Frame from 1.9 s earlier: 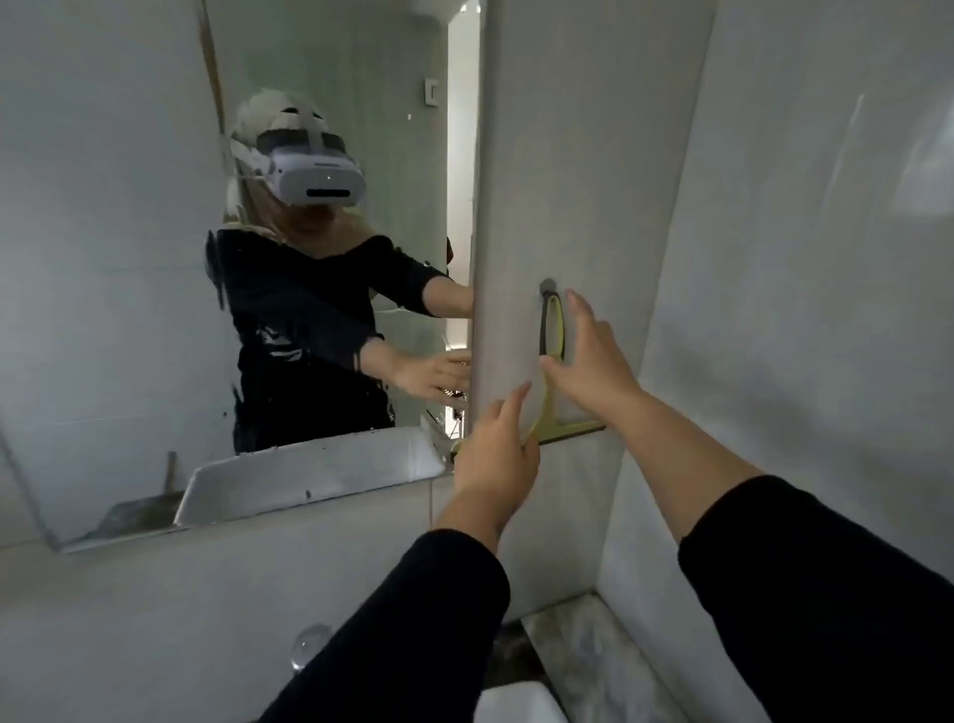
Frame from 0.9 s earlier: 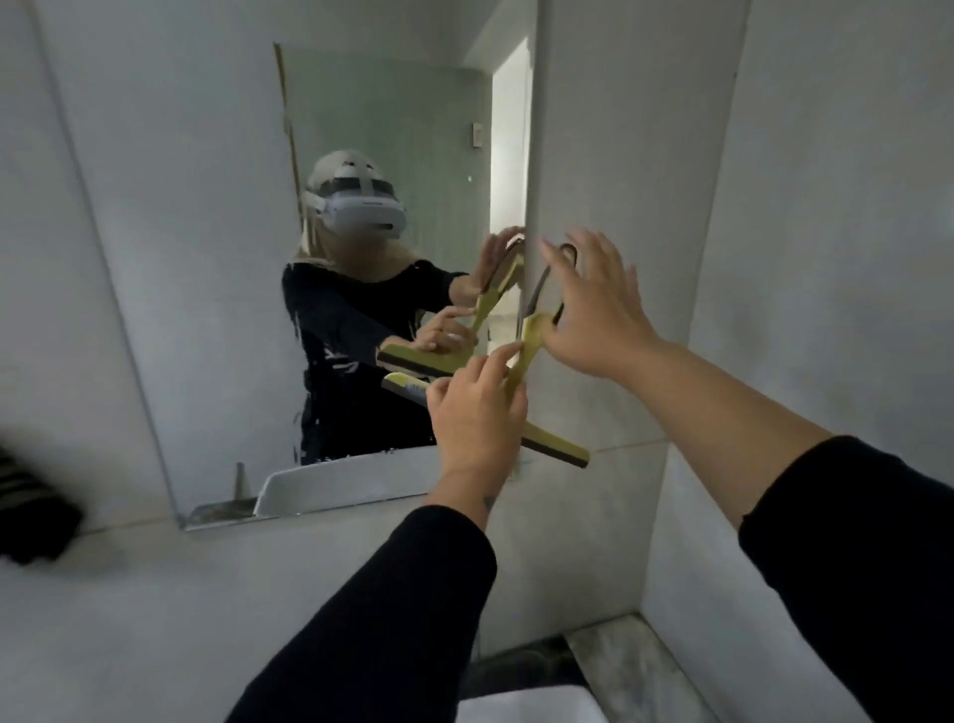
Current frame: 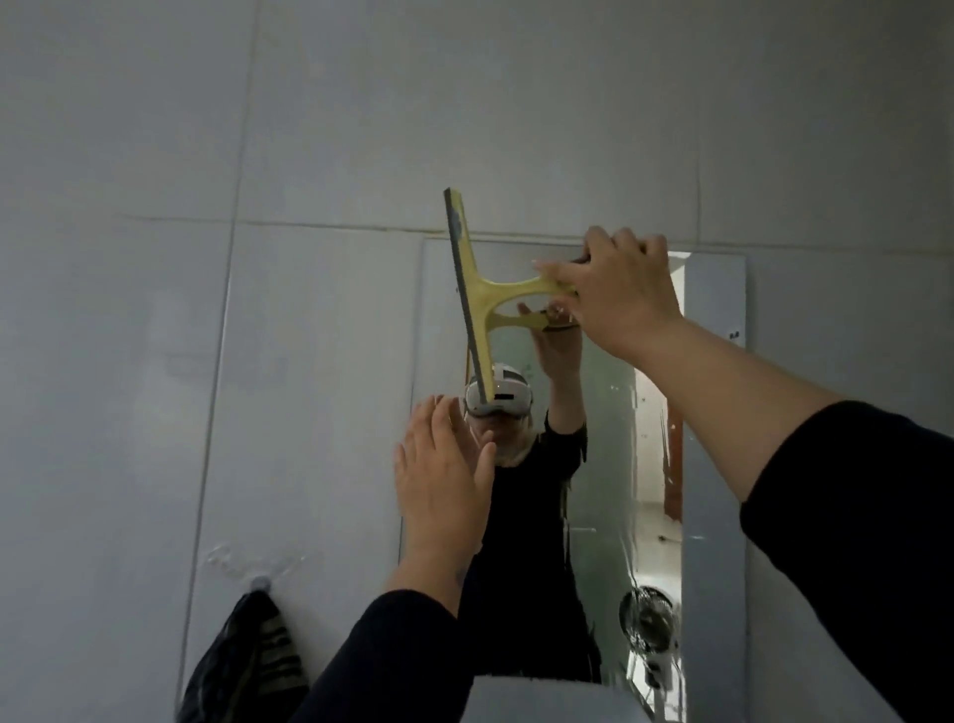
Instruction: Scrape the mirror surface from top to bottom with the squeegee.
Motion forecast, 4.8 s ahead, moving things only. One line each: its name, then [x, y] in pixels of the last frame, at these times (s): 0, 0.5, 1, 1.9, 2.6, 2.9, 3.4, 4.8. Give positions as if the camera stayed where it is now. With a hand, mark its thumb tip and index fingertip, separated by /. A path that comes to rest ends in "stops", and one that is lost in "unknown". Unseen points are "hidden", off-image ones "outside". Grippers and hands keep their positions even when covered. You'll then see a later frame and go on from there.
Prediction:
yellow squeegee: [501, 292] [455, 256] [539, 272] [692, 311] [527, 361] [517, 361] [622, 373] [515, 456]
left hand: [490, 437]/[442, 395] [505, 416]/[441, 363] [505, 430]/[441, 369] [502, 435]/[441, 374] [504, 465]/[423, 411] [504, 472]/[422, 415] [504, 472]/[425, 414] [438, 471]/[412, 420]
right hand: [555, 287]/[538, 258] [494, 257]/[469, 237] [586, 277]/[556, 252] [696, 348]/[702, 302] [519, 402]/[534, 347] [540, 395]/[524, 343] [665, 410]/[628, 359] [530, 500]/[524, 439]

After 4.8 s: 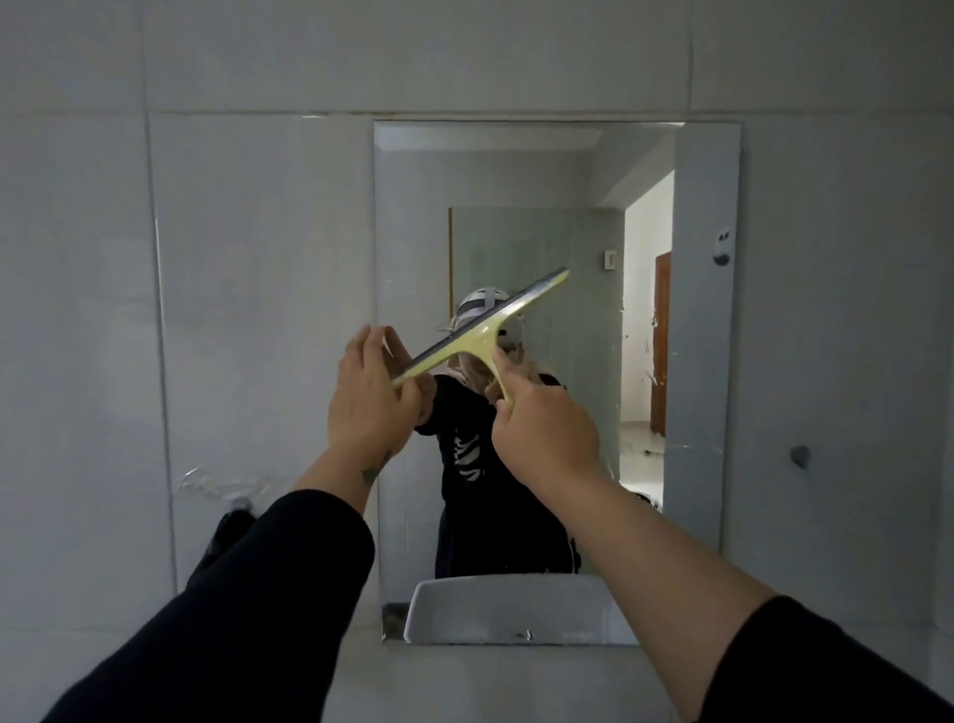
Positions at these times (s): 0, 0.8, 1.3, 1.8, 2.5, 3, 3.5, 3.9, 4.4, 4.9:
yellow squeegee: [484, 349] [629, 356] [675, 396] [625, 423] [445, 423] [601, 412] [681, 455] [633, 495] [474, 522] [556, 522]
left hand: [408, 375]/[376, 325] [467, 416]/[417, 343] [475, 419]/[417, 345] [460, 392]/[412, 346] [395, 408]/[366, 366] [463, 429]/[435, 369] [448, 442]/[432, 370] [455, 418]/[432, 372] [462, 419]/[432, 370] [481, 453]/[451, 395]
right hand: [503, 394]/[495, 333] [666, 386]/[641, 337] [695, 441]/[687, 385] [645, 469]/[641, 411] [495, 444]/[443, 399] [640, 438]/[609, 392] [693, 504]/[690, 450] [623, 540]/[643, 490] [501, 576]/[492, 507] [608, 555]/[566, 501]

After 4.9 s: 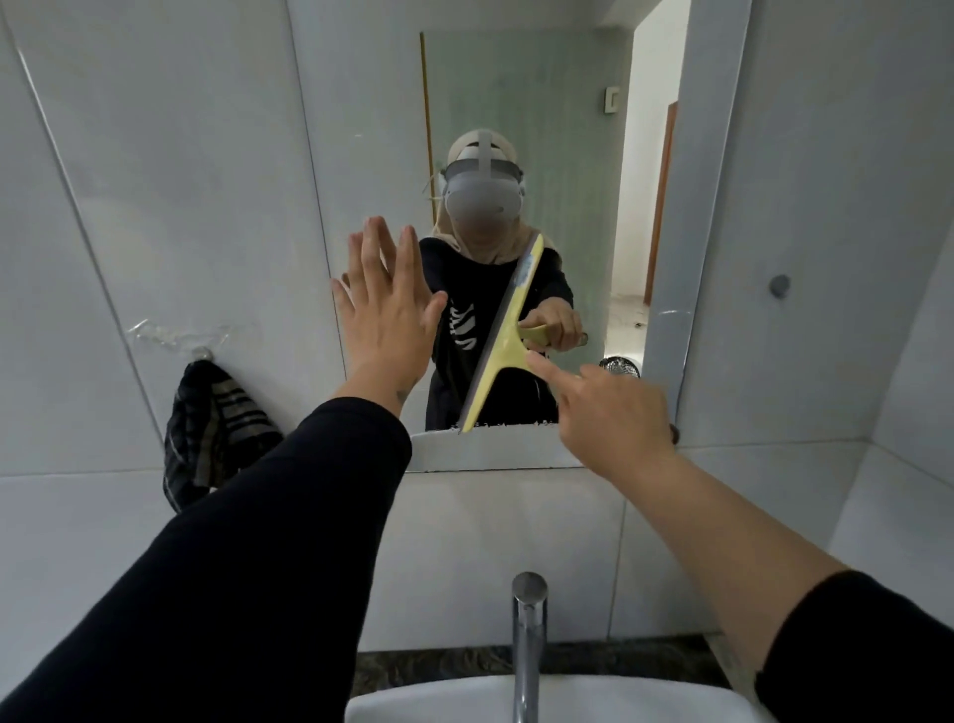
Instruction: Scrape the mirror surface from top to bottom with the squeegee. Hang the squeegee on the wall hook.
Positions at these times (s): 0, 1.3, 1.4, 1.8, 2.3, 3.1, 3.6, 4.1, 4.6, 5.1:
yellow squeegee: [516, 355] [524, 446] [475, 463] [478, 479] [576, 478] [642, 519] [717, 540] [830, 458] [799, 423] [800, 375]
left hand: [440, 292]/[403, 228] [451, 332]/[416, 261] [453, 331]/[417, 262] [459, 337]/[424, 274] [508, 417]/[493, 362] [506, 422]/[492, 366] [674, 517]/[681, 464] [760, 470]/[788, 415] [756, 497]/[770, 408] [730, 441]/[761, 362]
right hand: [566, 382]/[526, 334] [514, 471]/[524, 419] [478, 478]/[480, 422] [521, 500]/[490, 445] [606, 482]/[582, 436] [647, 547]/[644, 495] [729, 561]/[740, 545] [813, 448]/[841, 410] [795, 340]/[836, 317] [756, 322]/[780, 295]

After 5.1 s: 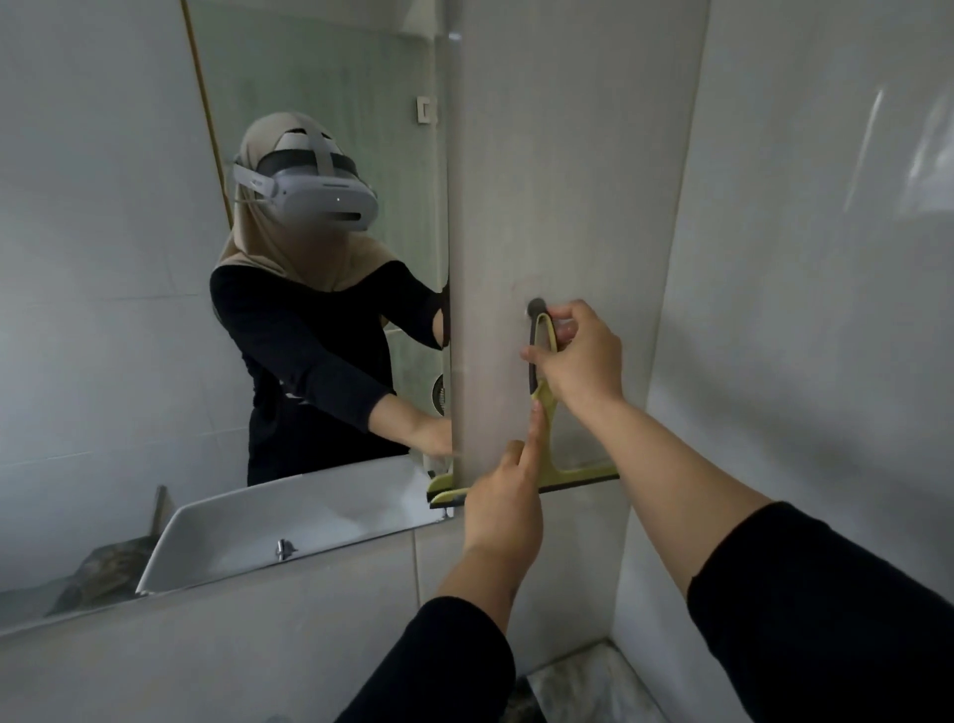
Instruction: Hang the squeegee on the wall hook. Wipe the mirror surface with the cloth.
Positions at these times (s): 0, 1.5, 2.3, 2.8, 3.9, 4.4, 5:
left hand: [509, 486]/[527, 396] outside outside outside outside outside outside
right hand: [520, 350]/[540, 319] outside outside outside outside outside outside

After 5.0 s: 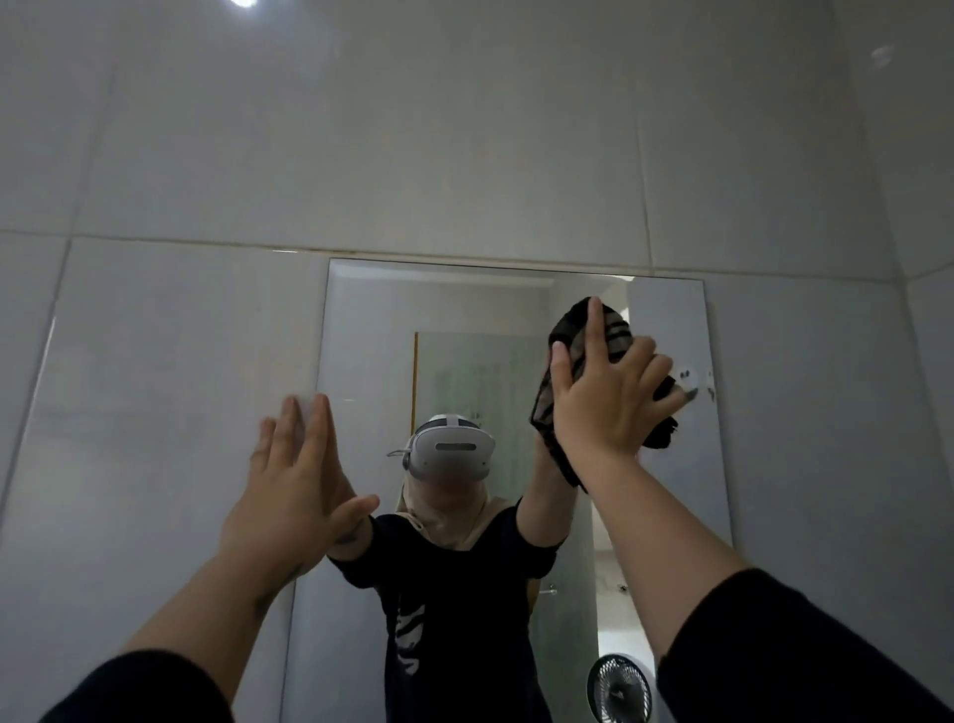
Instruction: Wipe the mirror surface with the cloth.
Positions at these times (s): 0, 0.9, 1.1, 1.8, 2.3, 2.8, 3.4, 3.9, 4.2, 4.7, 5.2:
dark striped cloth: [589, 373] [405, 452] [486, 451] [696, 509] [607, 541] [365, 543] [439, 678] [652, 698] outside outside outside
left hand: [378, 487]/[296, 387] [336, 549]/[260, 480] [340, 549]/[265, 478] [344, 553]/[270, 482] [337, 553]/[263, 484] [301, 673]/[240, 596] [287, 718]/[238, 641] outside/[253, 645] outside/[256, 642] outside/[249, 644] outside
right hand: [566, 343]/[602, 301] [356, 469]/[364, 403] [443, 457]/[461, 393] [683, 471]/[723, 432] [575, 525]/[613, 480] [319, 566]/[333, 489] [405, 692]/[405, 607] [616, 676]/[641, 603] [693, 708]/[745, 659] outside/[483, 673] outside

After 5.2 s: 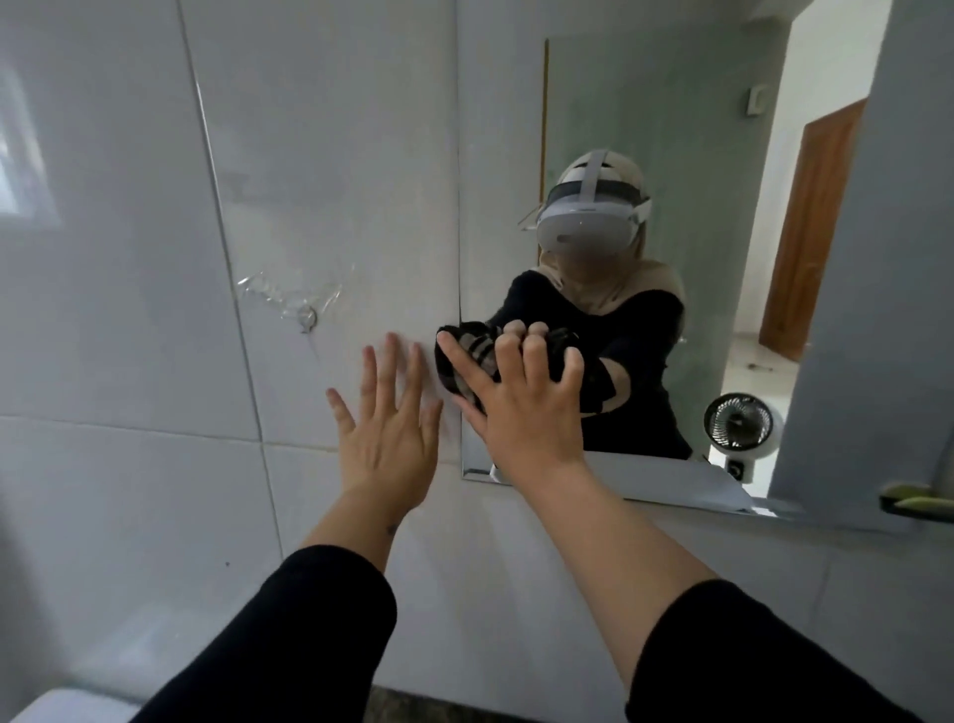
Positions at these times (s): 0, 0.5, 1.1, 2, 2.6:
dark striped cloth: [499, 361] [642, 420] [848, 514] [501, 459] [307, 452]
left hand: [434, 396]/[408, 341] [465, 422]/[418, 355] [462, 429]/[421, 365] [402, 452]/[387, 404] [253, 390]/[250, 380]
right hand: [460, 391]/[456, 323] [601, 440]/[609, 374] [831, 488]/[908, 455] [484, 498]/[452, 436] [306, 360]/[286, 339]

